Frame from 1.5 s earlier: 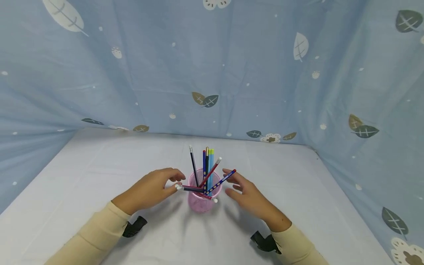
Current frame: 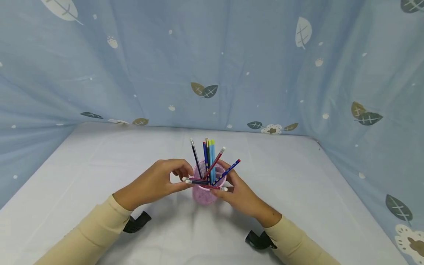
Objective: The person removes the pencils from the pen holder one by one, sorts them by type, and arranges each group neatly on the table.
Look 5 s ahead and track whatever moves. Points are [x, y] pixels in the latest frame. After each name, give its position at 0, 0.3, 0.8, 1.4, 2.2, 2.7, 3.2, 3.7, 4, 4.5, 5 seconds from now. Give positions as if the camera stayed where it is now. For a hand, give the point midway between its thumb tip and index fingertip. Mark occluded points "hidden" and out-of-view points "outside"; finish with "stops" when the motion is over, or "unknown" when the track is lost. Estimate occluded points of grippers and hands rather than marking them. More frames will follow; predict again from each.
red pencil with white eraser: [197, 180] [196, 179] [194, 172] [190, 163] [175, 155] [163, 148] [167, 159] [170, 173] [171, 177] [175, 180] [174, 181]
left hand: [189, 184] [190, 183] [189, 175] [185, 163] [165, 146] [154, 136] [165, 139] [172, 153] [172, 161] [175, 165] [175, 168]

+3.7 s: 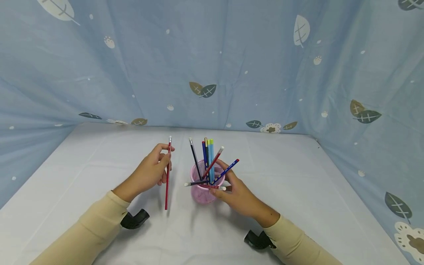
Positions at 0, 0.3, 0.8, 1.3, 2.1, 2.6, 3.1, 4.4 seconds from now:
red pencil with white eraser: [168, 173] [170, 177] [174, 179] [172, 181] [174, 185] stops
left hand: [170, 153] [171, 160] [174, 165] [173, 168] [176, 177] [178, 174] [187, 177] [196, 189]

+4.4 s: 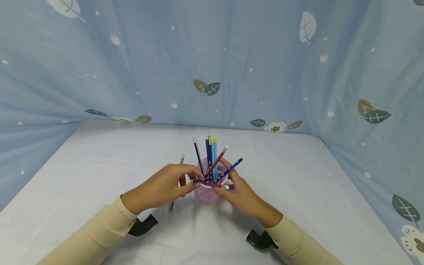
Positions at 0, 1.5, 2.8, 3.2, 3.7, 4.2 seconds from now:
black striped pencil with white eraser: [200, 181] [189, 163] [168, 151] [169, 161] [171, 174] [170, 178]
left hand: [199, 187] [187, 162] [168, 138] [171, 147] [174, 160] [173, 164]

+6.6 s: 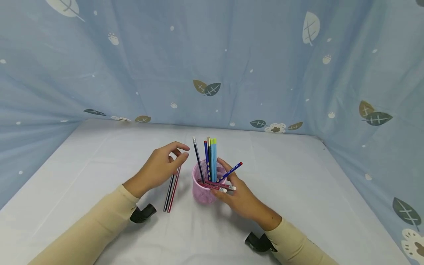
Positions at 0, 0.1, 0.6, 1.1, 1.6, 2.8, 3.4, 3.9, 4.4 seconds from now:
black striped pencil with white eraser: [199, 160] [199, 160] [198, 160] [199, 161] [199, 161] [195, 159] [181, 144] [173, 141] [167, 144]
left hand: [187, 154] [190, 154] [197, 161] [198, 164] [199, 164] [193, 159] [179, 138] [169, 132] [166, 132]

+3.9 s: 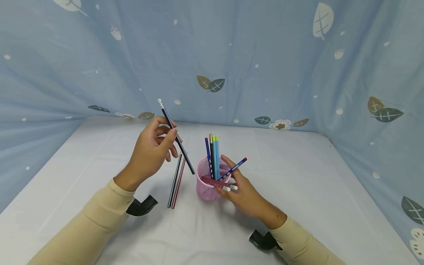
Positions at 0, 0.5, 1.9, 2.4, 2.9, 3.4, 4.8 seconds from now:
black striped pencil with white eraser: [177, 137] [171, 141] [172, 173] [171, 176] stops
left hand: [173, 128] [169, 129] [173, 159] [174, 162] [175, 163] [179, 154] [210, 187]

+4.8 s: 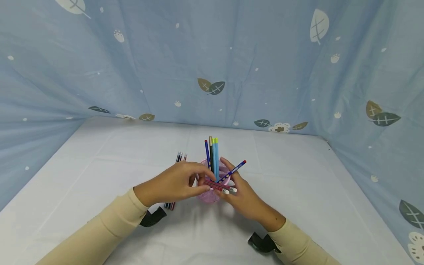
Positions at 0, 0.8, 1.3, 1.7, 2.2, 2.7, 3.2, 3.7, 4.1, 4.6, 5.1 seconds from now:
red pencil with white eraser: [215, 186] [213, 186] [212, 181] [207, 166] [195, 150] [183, 143] [179, 147] [174, 157] [171, 166] [170, 173] [172, 176]
left hand: [209, 188] [209, 191] [208, 187] [203, 174] [194, 151] [181, 139] [179, 140] [175, 147] [173, 156] [172, 164] [173, 166]

